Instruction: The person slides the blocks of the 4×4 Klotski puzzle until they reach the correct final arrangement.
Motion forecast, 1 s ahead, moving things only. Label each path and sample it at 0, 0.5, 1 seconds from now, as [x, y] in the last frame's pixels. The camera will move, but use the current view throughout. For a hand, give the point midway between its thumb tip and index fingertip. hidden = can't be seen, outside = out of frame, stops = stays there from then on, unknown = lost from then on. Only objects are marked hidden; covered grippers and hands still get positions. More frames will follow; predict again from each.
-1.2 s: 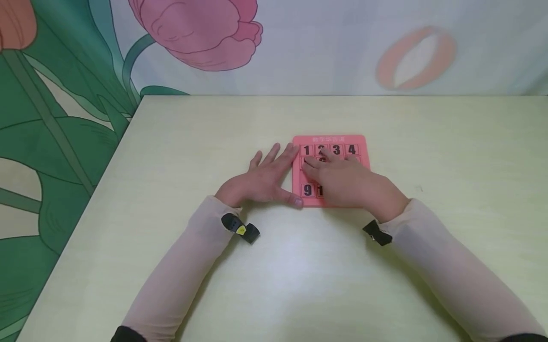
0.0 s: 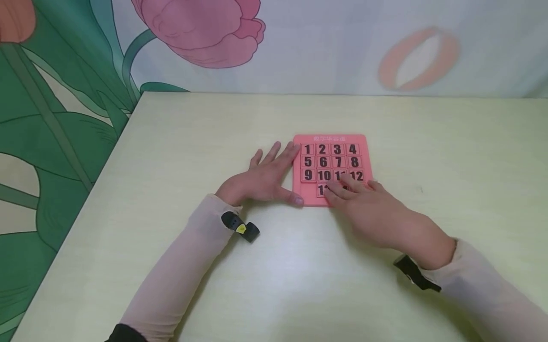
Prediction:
pink number 13 tile: [324, 190] [308, 190] [308, 190]
pink number 14 tile: hidden [342, 190] [324, 191]
right hand: [330, 200] [323, 206] [319, 205]

